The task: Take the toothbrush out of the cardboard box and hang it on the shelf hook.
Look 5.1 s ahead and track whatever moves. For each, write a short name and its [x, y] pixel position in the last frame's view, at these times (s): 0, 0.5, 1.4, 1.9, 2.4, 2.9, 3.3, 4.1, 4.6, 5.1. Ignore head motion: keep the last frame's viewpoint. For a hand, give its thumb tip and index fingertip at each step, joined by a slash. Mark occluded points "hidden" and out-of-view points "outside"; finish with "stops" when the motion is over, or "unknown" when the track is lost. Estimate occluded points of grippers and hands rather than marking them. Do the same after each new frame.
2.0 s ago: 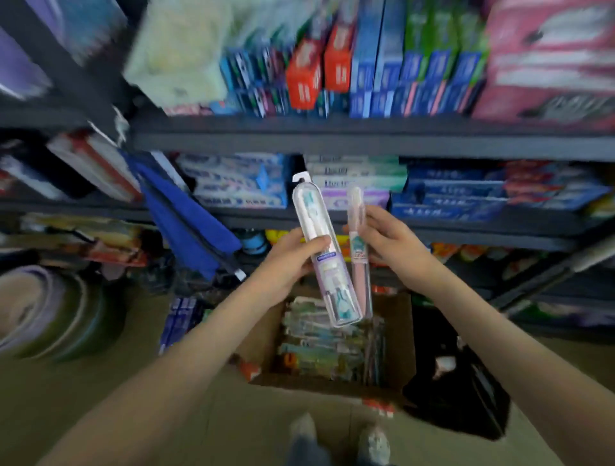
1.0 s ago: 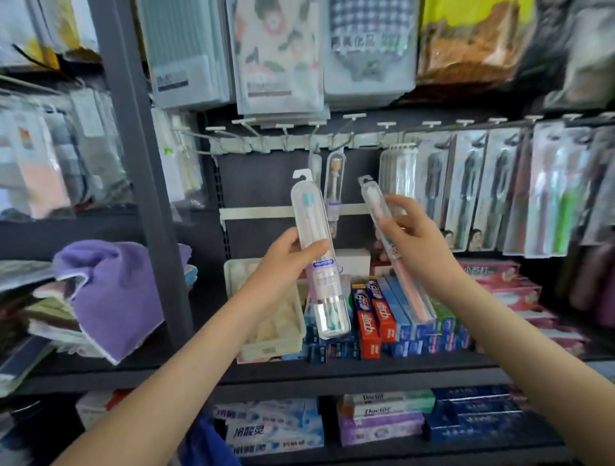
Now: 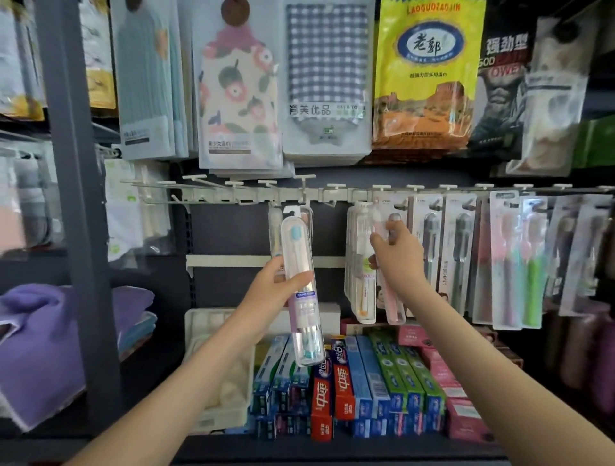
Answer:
teal toothbrush in wide clear case: [302, 288] [247, 287] [203, 303] [239, 285] [315, 271] [311, 261] [313, 265] [300, 250] [305, 270] [305, 270]
pink toothbrush in slim tube: [386, 263] [313, 276] [277, 262] stops
left hand: [310, 272]/[303, 255] [249, 270]/[246, 260] [208, 288]/[207, 274] [251, 275]/[250, 258] [275, 252]/[264, 216] [277, 254]/[269, 209] [275, 252]/[269, 207] [269, 264]/[264, 223] outside/[306, 412] outside
right hand: [378, 232]/[386, 219] [297, 243]/[302, 224] [265, 238]/[283, 220] [249, 233]/[255, 216] [302, 239]/[326, 202] [296, 224]/[324, 187] [296, 227]/[320, 189] [299, 250]/[320, 212] [314, 417]/[316, 374] outside

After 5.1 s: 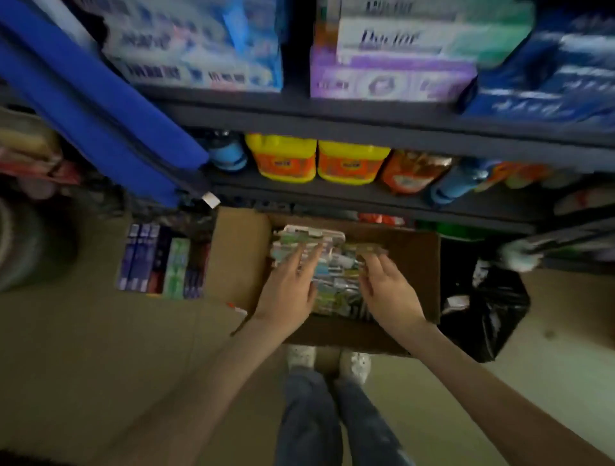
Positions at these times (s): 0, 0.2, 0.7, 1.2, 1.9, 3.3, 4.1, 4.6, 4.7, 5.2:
turquoise toothbrush in slim tube: hidden [307, 256] [307, 256] [295, 258] [287, 272] hidden hidden hidden hidden hidden
left hand: [317, 273]/[318, 235] [297, 277]/[303, 249] [296, 286]/[293, 259] [301, 286]/[290, 263] [296, 277]/[295, 275] unknown
right hand: [362, 273]/[361, 248] [353, 286]/[350, 265] [317, 278]/[315, 253] [315, 279]/[315, 266] [319, 271]/[318, 259] unknown

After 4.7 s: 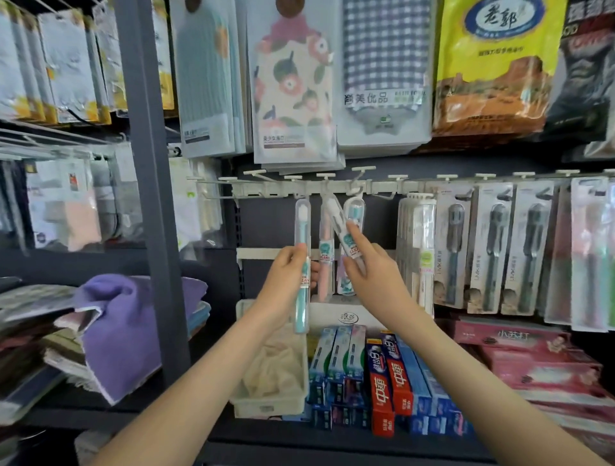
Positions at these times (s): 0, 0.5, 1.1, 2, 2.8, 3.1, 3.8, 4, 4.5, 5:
turquoise toothbrush in slim tube: [302, 265] [291, 272] [296, 277] [330, 258] [324, 247] stops
white toothbrush in slim tube: [347, 240] [334, 246] [325, 249] hidden hidden hidden hidden hidden hidden hidden
left hand: [301, 241]/[313, 253] [286, 252]/[299, 262] [303, 265]/[307, 273] [327, 258]/[322, 249] [358, 402]/[355, 381] outside outside outside outside outside
right hand: [344, 255]/[349, 216] [328, 257]/[340, 222] [325, 250]/[344, 227] [321, 230]/[334, 195] [362, 397]/[356, 365] outside outside outside outside outside

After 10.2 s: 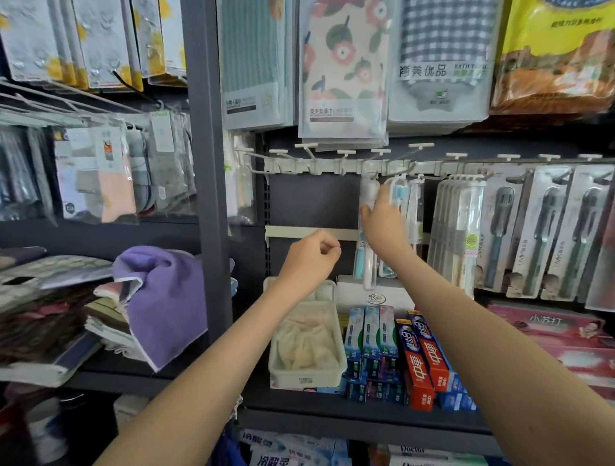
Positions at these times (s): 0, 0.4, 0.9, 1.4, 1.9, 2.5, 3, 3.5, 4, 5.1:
white toothbrush in slim tube: [370, 235] [379, 222] stops
toothbrush case with blue label: hidden hidden hidden outside outside outside outside outside outside [370, 339]
purple toothbrush in wide clear case: hidden hidden hidden hidden outside outside outside outside outside [453, 359]
left hand: [336, 246]/[341, 245] [357, 322]/[362, 320] outside outside outside outside outside outside outside [381, 349]/[373, 334]
right hand: [365, 203]/[384, 182] [368, 272]/[382, 244] outside outside outside outside outside outside outside [435, 350]/[452, 305]

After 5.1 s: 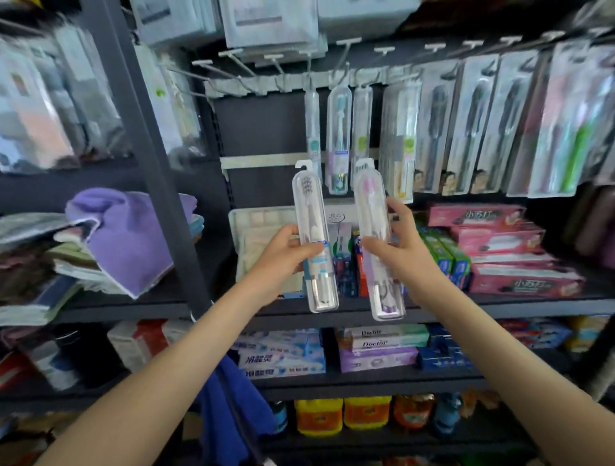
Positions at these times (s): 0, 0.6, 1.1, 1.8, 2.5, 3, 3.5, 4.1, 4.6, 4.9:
toothbrush case with blue label: [315, 240] [308, 160] [299, 149] [294, 155] [307, 163] [314, 163] [357, 144] [339, 141] [343, 137] [343, 137]
purple toothbrush in wide clear case: [379, 242] [367, 146] [354, 140] [358, 143] [359, 142] [335, 142] [335, 142] [335, 142] [335, 142] hidden
left hand: [322, 246]/[316, 234] [316, 167]/[309, 158] [309, 156]/[302, 148] [301, 164]/[293, 151] [315, 172]/[307, 162] [321, 174]/[313, 161] [332, 135]/[318, 118] [314, 156]/[308, 105] [336, 233]/[323, 196] [377, 379]/[366, 351]
right hand: [363, 237]/[379, 198] [350, 126]/[373, 86] [342, 129]/[367, 86] [352, 134]/[369, 93] [348, 126]/[364, 86] [319, 123]/[336, 97] [342, 118]/[367, 74] [330, 127]/[360, 89] [350, 230]/[352, 198] [377, 382]/[368, 355]

